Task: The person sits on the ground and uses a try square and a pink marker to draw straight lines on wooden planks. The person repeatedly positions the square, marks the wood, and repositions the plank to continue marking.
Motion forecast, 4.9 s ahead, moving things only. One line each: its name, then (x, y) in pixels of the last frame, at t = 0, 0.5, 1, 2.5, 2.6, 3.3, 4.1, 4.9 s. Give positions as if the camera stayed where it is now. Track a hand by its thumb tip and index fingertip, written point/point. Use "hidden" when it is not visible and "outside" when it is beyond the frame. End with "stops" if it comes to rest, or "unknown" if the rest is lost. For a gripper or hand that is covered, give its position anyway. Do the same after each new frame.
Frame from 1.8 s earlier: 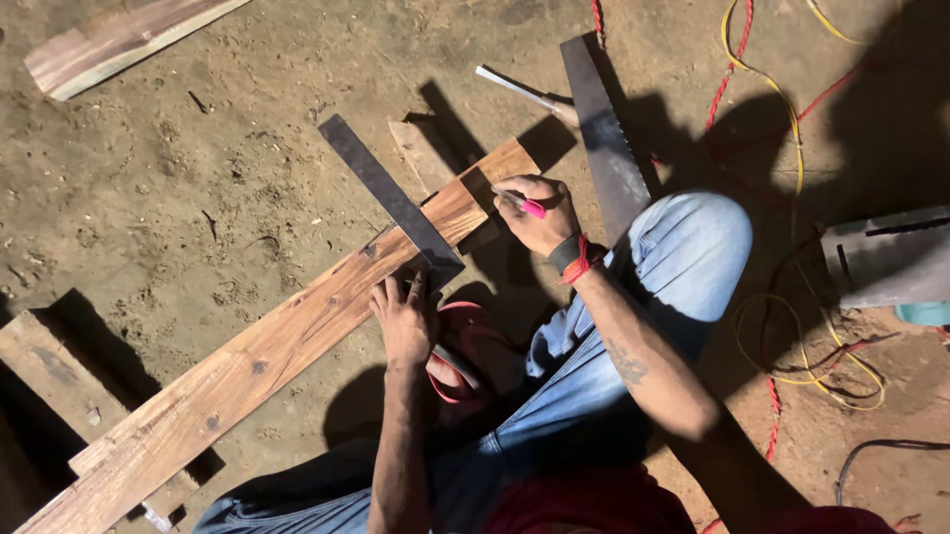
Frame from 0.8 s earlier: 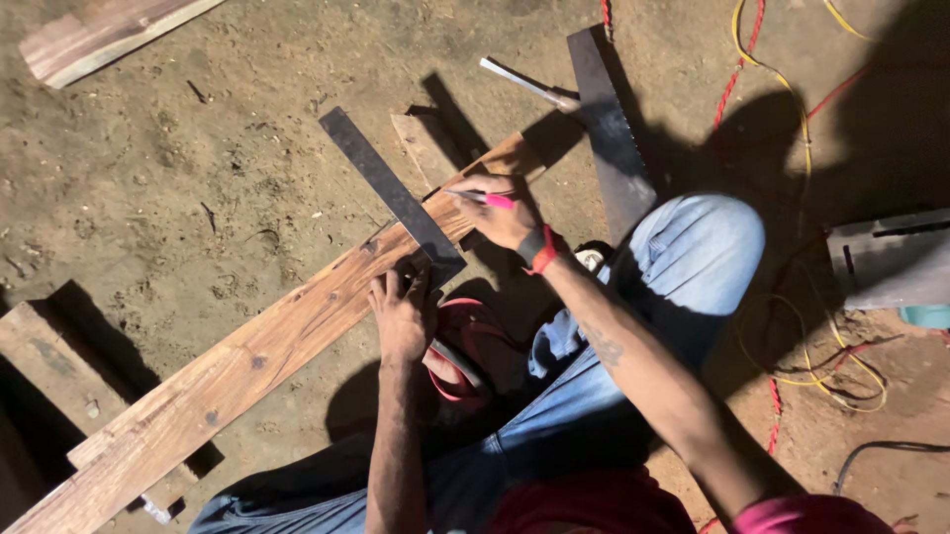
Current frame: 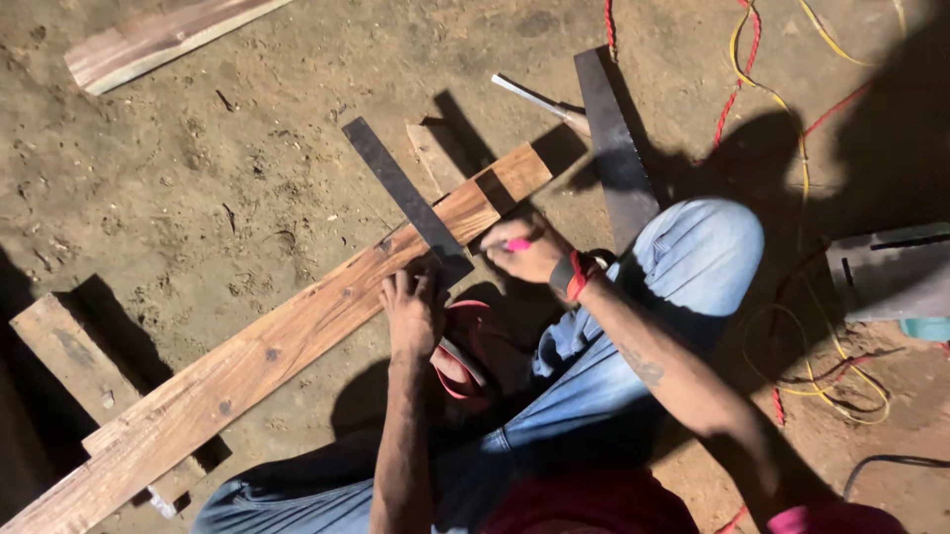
metal try square: (416, 209) (389, 226) (396, 222) (395, 218) (393, 221) (231, 341) (195, 389) (203, 369)
pink marker: (511, 245) (524, 211) (519, 213) (497, 251) (505, 238) (427, 257) (349, 246) (330, 294)
long wide wooden plank: (275, 344) (275, 344) (275, 344) (275, 344) (275, 344) (278, 343) (319, 290) (270, 347)
left hand: (444, 298)/(432, 267) (423, 316)/(407, 285) (430, 311)/(417, 279) (428, 307)/(418, 275) (422, 309)/(410, 279) (330, 386)/(292, 376) (317, 401)/(272, 405) (327, 393)/(282, 396)
right hand: (493, 253)/(487, 248) (497, 210)/(495, 205) (496, 212)/(492, 204) (476, 260)/(468, 252) (483, 243)/(477, 234) (407, 259)/(391, 226) (362, 291)/(325, 241) (323, 301)/(303, 275)

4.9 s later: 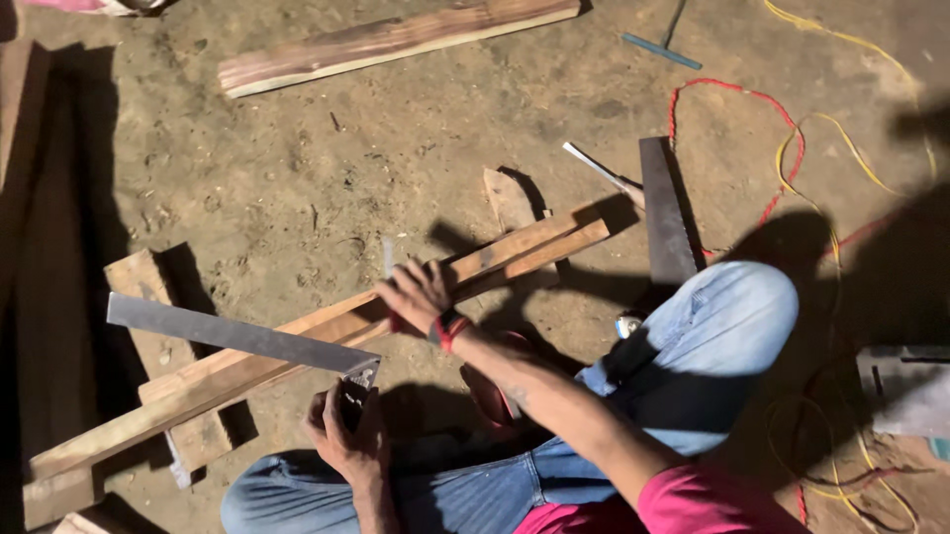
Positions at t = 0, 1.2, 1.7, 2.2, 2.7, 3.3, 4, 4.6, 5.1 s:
metal try square: (275, 344) (469, 226) (464, 230) (462, 229) (468, 223) (467, 227) (487, 218) stops
pink marker: (392, 304) (569, 234) (569, 234) (590, 233) (526, 274) (568, 256) (559, 253) stops
left hand: (372, 393)/(336, 384) (478, 315)/(475, 283) (459, 323)/(469, 290) (459, 323)/(468, 291) (476, 315)/(478, 282) (475, 316)/(474, 282) (495, 312)/(493, 280) stops
right hand: (384, 309)/(373, 281) (546, 240)/(549, 212) (547, 242)/(550, 214) (564, 216)/(556, 204) (505, 266)/(499, 256) (547, 252)/(538, 240) (541, 240)/(538, 236) stops

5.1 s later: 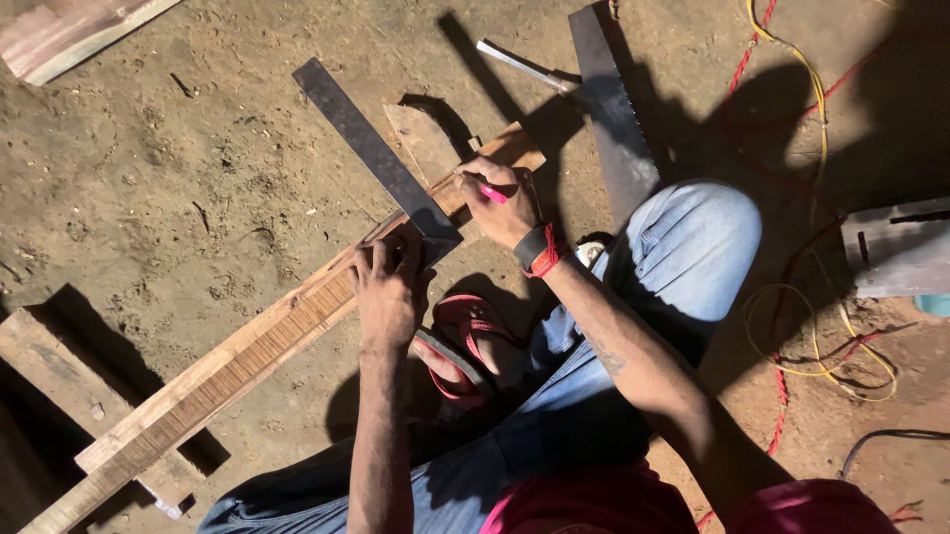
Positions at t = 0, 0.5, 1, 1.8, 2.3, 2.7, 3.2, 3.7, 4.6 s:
metal try square: (386, 168) (387, 170) (388, 171) (387, 166) (387, 170) (395, 158) (396, 160) (332, 213) (180, 487)
pink marker: (485, 190) (484, 190) (472, 205) (467, 207) (503, 170) (496, 183) (495, 181) (500, 180) (410, 239)
long wide wooden plank: (261, 344) (261, 344) (261, 344) (261, 344) (261, 344) (261, 344) (261, 344) (261, 344) (343, 266)
left hand: (430, 275)/(417, 242) (432, 273)/(416, 236) (432, 272)/(415, 235) (432, 271)/(416, 232) (433, 272)/(417, 235) (439, 265)/(426, 231) (439, 265)/(425, 230) (402, 310)/(373, 279) (296, 454)/(257, 472)
right hand: (466, 179)/(460, 172) (462, 184)/(454, 170) (450, 207)/(439, 189) (456, 208)/(439, 190) (478, 175)/(468, 159) (467, 179)/(464, 168) (466, 179)/(463, 167) (471, 171)/(467, 158) (390, 250)/(373, 223)

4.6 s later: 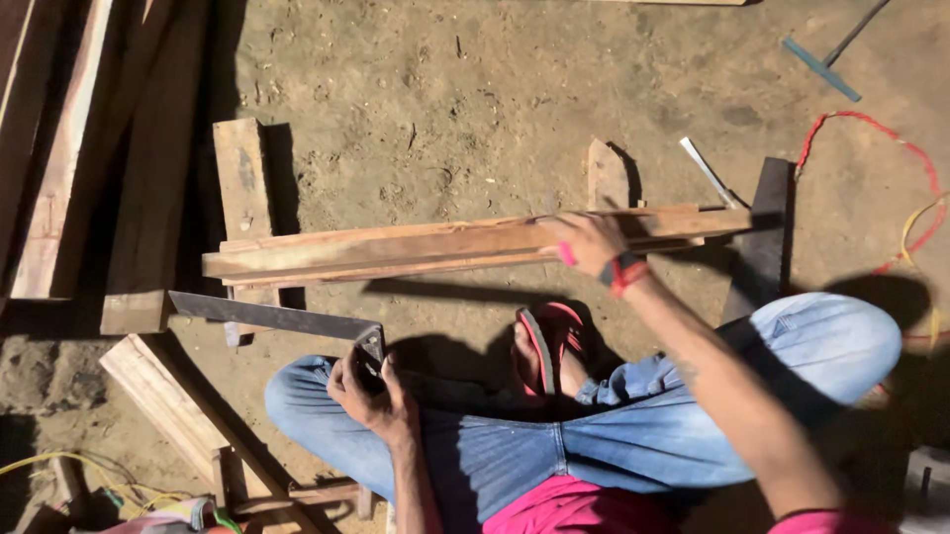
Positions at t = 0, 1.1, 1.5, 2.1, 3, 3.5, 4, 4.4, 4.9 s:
metal try square: (297, 320) (542, 212) (492, 261) (516, 157) (389, 192) stops
pink marker: (564, 249) (553, 281) (502, 317) (304, 312) (308, 309) (311, 309) (311, 309) (315, 317) (351, 271)
long wide wooden plank: (482, 243) (581, 230) stops
left hand: (386, 356)/(354, 348) (500, 333)/(497, 292) (498, 314)/(502, 285) (355, 312)/(351, 301) (346, 309)/(346, 299) (349, 309)/(347, 298) (351, 309)/(350, 300) (354, 307)/(356, 305) (360, 248)/(357, 233)
right hand: (544, 248)/(544, 222) (544, 322)/(533, 296) (525, 368)/(503, 333) (496, 292)/(498, 242) (433, 277)/(411, 244) stops

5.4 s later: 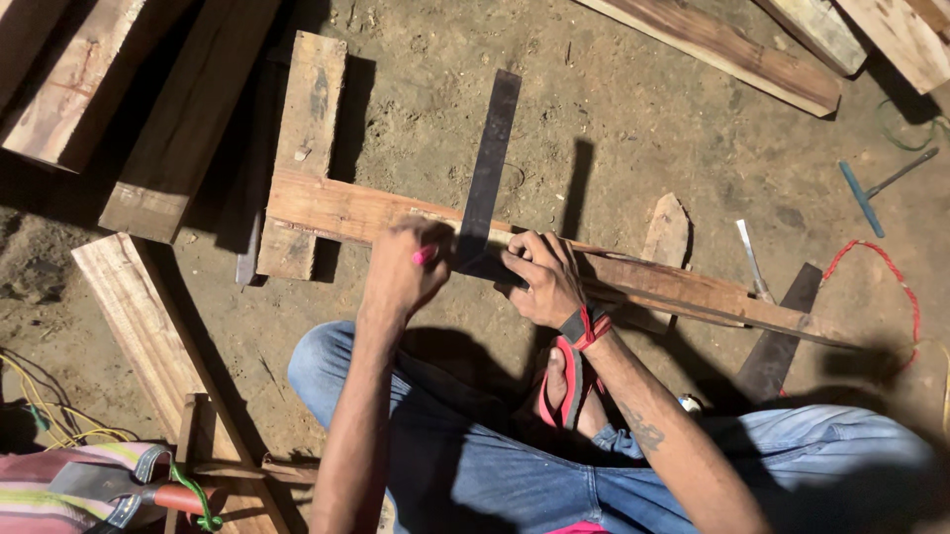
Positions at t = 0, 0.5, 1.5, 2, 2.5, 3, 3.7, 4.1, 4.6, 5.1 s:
metal try square: (484, 184) (485, 189) (415, 178) (415, 176) (417, 177) (429, 181) (443, 182) (403, 298) (415, 340) (415, 340)
pink marker: (425, 255) (361, 260) (368, 251) (371, 253) (337, 265) (418, 241) (404, 273) (365, 340) (399, 316) (522, 242)
left hand: (442, 258)/(447, 239) (394, 229)/(392, 213) (395, 224)/(396, 211) (394, 226)/(395, 211) (348, 229)/(353, 210) (433, 235)/(434, 216) (417, 264)/(424, 252) (368, 300)/(360, 281) (422, 293)/(415, 267) (518, 274)/(539, 220)
right hand: (503, 288)/(499, 257) (501, 289)/(492, 250) (478, 279)/(466, 240) (478, 281)/(466, 241) (479, 278)/(466, 240) (480, 282)/(474, 248) (481, 278)/(468, 247) (497, 328)/(481, 322) (587, 307)/(592, 286) (660, 278)/(674, 272)

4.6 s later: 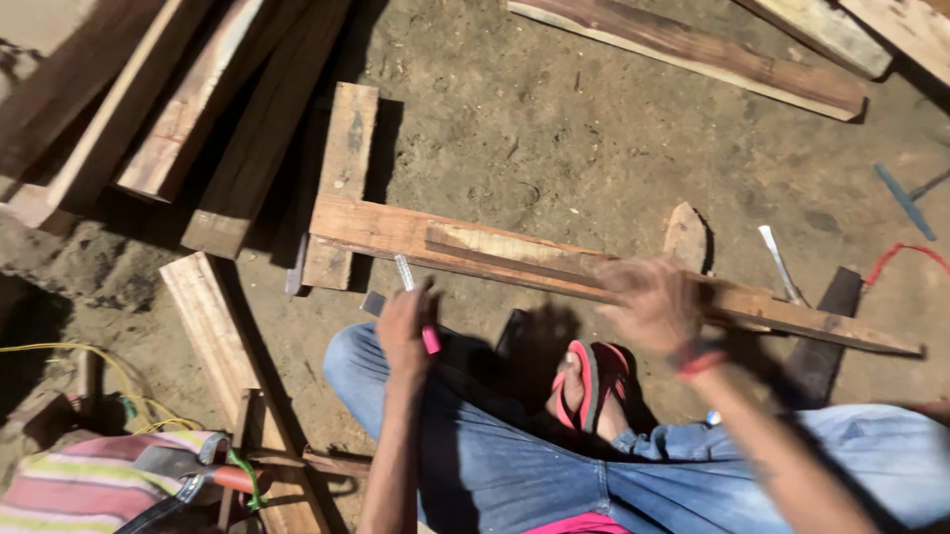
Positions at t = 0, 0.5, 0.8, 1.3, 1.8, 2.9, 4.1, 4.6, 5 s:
pink marker: (422, 319) (535, 251) (517, 260) (417, 377) (74, 128) (293, 520) hidden (330, 514) (464, 365)
long wide wooden plank: (653, 288) (641, 287) (642, 300) (531, 222) (125, 54) (139, 138) stops
reddish-brown wooden plank: (520, 274) (520, 274) (520, 274) (520, 274) (544, 262) (546, 261) (526, 261) (558, 258) (587, 262)
pale wooden plank: (235, 378) (235, 378) (235, 378) (235, 378) (235, 378) (235, 378) (283, 468) stops
left hand: (442, 298)/(435, 274) (533, 281)/(549, 229) (503, 300)/(523, 252) (445, 371)/(390, 319) (110, 118)/(32, 76) (323, 490)/(241, 509) (336, 494)/(296, 487) (323, 459)/(283, 451) (467, 358)/(451, 322)
right hand: (599, 309)/(603, 289) (676, 282)/(693, 277) (665, 286)/(677, 283) (530, 202)/(559, 160) (608, 280)/(609, 233) (636, 301)/(636, 259) (592, 305)/(581, 238) (618, 300)/(606, 236) (628, 297)/(614, 232)

